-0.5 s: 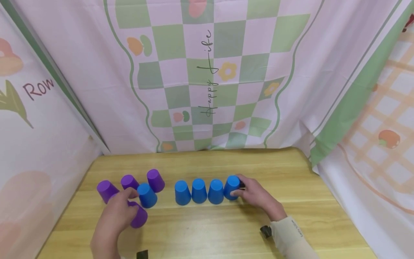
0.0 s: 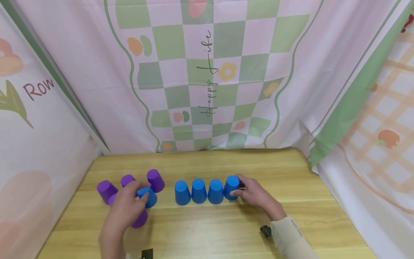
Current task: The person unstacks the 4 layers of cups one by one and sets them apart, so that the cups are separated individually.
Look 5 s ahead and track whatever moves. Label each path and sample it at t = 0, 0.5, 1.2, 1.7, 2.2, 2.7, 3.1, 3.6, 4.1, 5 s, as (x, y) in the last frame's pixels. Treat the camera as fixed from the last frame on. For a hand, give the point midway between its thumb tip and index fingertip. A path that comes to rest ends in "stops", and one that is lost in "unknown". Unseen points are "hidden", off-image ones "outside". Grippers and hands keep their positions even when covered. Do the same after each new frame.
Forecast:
blue plastic cup: (182, 193) (182, 193) (182, 193) (183, 192) (183, 192) (181, 193) (179, 194) (170, 196) (165, 196) (162, 197)
left hand: (158, 190) (172, 183) (193, 181) (196, 186) (195, 187) (193, 187) (191, 189) (183, 192) (176, 192) (173, 192)

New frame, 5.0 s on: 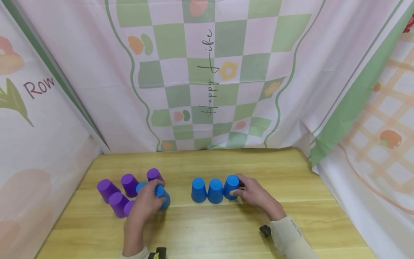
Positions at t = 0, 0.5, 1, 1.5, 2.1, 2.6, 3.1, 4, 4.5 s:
left hand: (173, 191) (172, 192) (173, 192) (173, 192) (173, 191) (173, 190) (173, 184) (184, 182) (188, 180)

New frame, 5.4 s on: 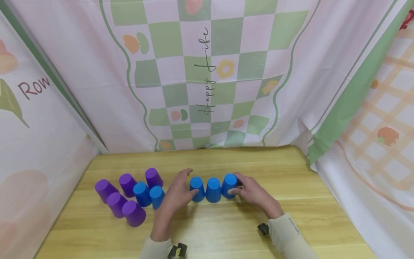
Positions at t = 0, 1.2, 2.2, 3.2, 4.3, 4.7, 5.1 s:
blue plastic cup: (197, 189) (197, 190) (193, 193) (185, 202) (163, 216) stops
left hand: (204, 179) (207, 184) (203, 186) (196, 198) (172, 213) stops

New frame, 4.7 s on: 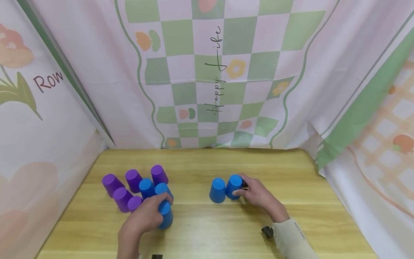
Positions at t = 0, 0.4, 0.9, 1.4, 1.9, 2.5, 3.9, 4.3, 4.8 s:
blue plastic cup: (166, 214) (164, 214) (162, 214) (162, 213) (161, 213) (157, 212) stops
left hand: (174, 212) (173, 212) (171, 213) (169, 213) (170, 211) (173, 202) (214, 181) (223, 180) (227, 181)

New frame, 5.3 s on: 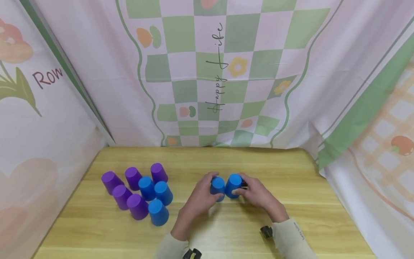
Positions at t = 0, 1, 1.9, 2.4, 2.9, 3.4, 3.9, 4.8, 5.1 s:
blue plastic cup: (218, 189) (218, 189) (214, 193) (210, 194) (201, 200) (190, 207) (174, 217) (156, 225) (144, 230)
left hand: (229, 183) (228, 183) (226, 188) (222, 191) (214, 196) (200, 204) (185, 214) (166, 221) (154, 225)

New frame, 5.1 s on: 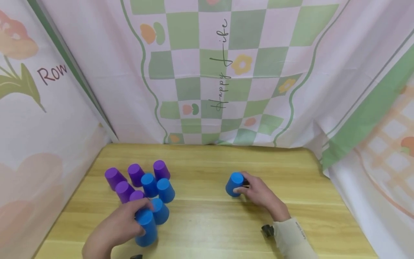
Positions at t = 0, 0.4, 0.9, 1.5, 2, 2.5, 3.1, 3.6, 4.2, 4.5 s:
blue plastic cup: (146, 227) (135, 225) (135, 218) (141, 222) stops
left hand: (156, 222) (145, 220) (143, 213) (150, 217) (151, 218) (150, 218) (147, 211) (153, 192) (206, 191) (224, 180)

